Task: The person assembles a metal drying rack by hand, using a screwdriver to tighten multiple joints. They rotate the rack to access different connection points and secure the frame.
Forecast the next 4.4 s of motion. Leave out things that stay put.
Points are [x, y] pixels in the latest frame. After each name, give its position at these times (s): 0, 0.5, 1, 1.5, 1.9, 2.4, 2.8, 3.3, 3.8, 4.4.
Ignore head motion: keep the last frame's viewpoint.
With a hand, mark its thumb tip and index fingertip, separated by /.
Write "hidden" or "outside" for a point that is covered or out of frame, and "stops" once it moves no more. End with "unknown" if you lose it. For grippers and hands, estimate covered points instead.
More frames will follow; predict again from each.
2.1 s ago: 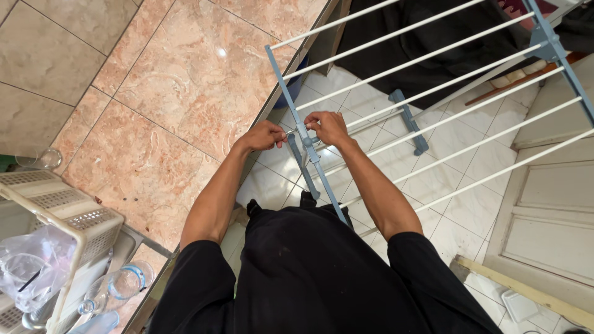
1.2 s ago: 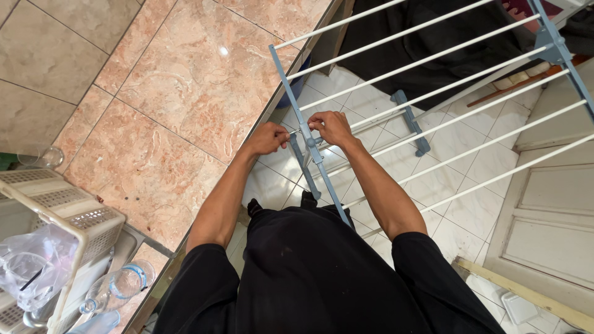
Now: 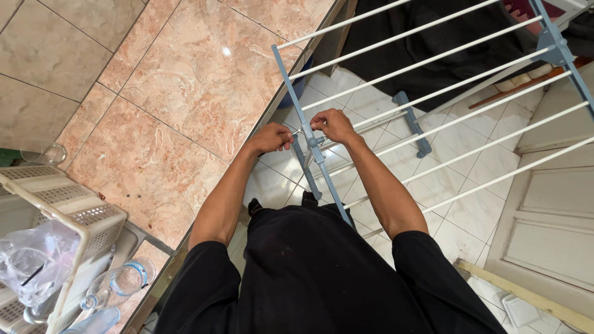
left hand: [291, 135]/[290, 143] [290, 133]/[290, 139] [293, 134]/[290, 132] [290, 132]/[293, 127] [291, 133]/[288, 136] [293, 136]/[292, 133] [290, 138]/[294, 134] [291, 138]/[291, 145] [294, 139]/[296, 138] [294, 139]/[297, 144]
right hand: [313, 127]/[313, 124] [313, 127]/[313, 123] [314, 123]/[313, 123] [315, 122]/[315, 128] [312, 120]/[317, 129] stops

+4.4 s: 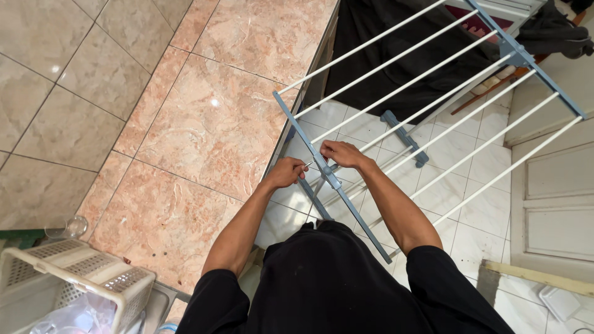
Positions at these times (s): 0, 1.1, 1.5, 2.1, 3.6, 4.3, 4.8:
black-handled screwdriver: [301, 168] [303, 165] [290, 181] [294, 175] [298, 167] [295, 167] [299, 169]

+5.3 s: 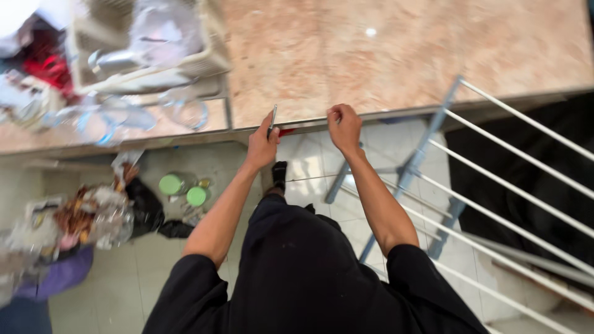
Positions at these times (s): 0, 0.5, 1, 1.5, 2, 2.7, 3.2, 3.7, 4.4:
black-handled screwdriver: [272, 122] [233, 102] [232, 92] [314, 112] [403, 229] [521, 307] outside outside outside
white and blue drying rack: [529, 223] [529, 223] [529, 223] [529, 223] [529, 223] [529, 223] [529, 223] [529, 223] [458, 197]
left hand: [277, 130]/[273, 111] [241, 101]/[235, 90] [238, 91]/[239, 87] [324, 116]/[321, 115] [410, 239]/[412, 233] [521, 321]/[521, 313] outside outside outside
right hand: [330, 109]/[332, 111] [256, 81]/[262, 74] [259, 73]/[259, 74] [327, 112]/[327, 108] [404, 229]/[406, 224] [521, 309]/[534, 298] outside outside outside

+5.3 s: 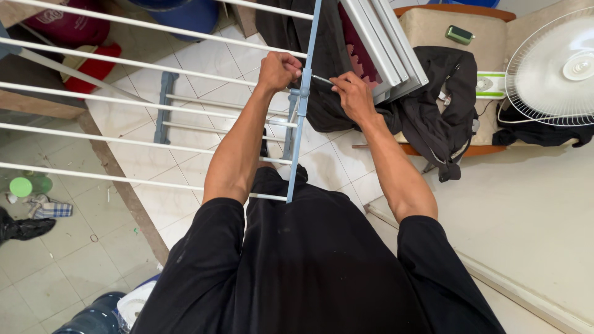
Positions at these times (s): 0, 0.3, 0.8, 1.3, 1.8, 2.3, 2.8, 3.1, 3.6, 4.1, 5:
right hand: [336, 88]/[332, 80] [334, 80]/[331, 79] [335, 88]/[335, 80] [335, 90]/[340, 78] [340, 89]/[344, 81] [352, 76]/[352, 78] [363, 72]/[357, 90] [363, 71]/[361, 81] [356, 75]/[357, 87] [360, 66]/[356, 84] [355, 68]/[352, 87]

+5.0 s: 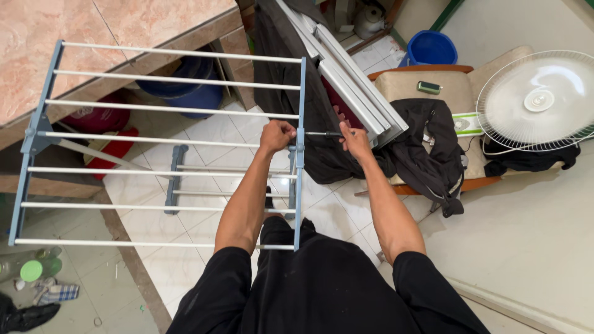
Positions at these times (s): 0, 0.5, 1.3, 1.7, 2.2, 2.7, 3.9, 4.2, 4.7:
black-handled screwdriver: [329, 135] [328, 137] [328, 140] [327, 137] [327, 137] [321, 147] outside outside outside
white and blue drying rack: [170, 141] [170, 144] [171, 142] [170, 143] [171, 143] [189, 138] stops
left hand: [295, 135]/[293, 133] [294, 136]/[293, 133] [294, 134]/[293, 134] [294, 136]/[293, 134] [293, 133]/[293, 133] [292, 132]/[290, 128] [2, 252]/[12, 247] outside outside
right hand: [339, 126]/[340, 142] [339, 128]/[345, 141] [338, 130]/[340, 148] [336, 130]/[342, 144] [335, 127]/[339, 138] [337, 134]/[334, 153] [37, 252]/[41, 248] outside outside

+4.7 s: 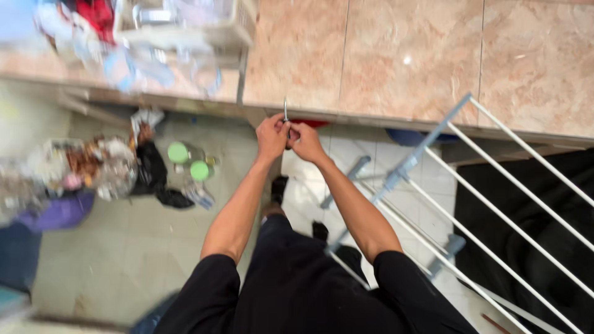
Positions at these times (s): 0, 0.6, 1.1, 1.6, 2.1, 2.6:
black-handled screwdriver: [287, 122] [261, 62] [257, 64] [233, 89] stops
white and blue drying rack: [492, 255] [492, 255] [492, 255] [492, 255] [492, 255] [452, 203]
left hand: [288, 126]/[283, 117] [268, 79]/[263, 77] [266, 82]/[262, 84] [361, 163]/[361, 153] [377, 206]/[379, 183] [357, 197]/[362, 177]
right hand: [285, 139]/[289, 131] [273, 86]/[272, 80] [284, 96]/[287, 91] [400, 175]/[405, 170] [420, 238]/[435, 228] [419, 261]/[421, 259]

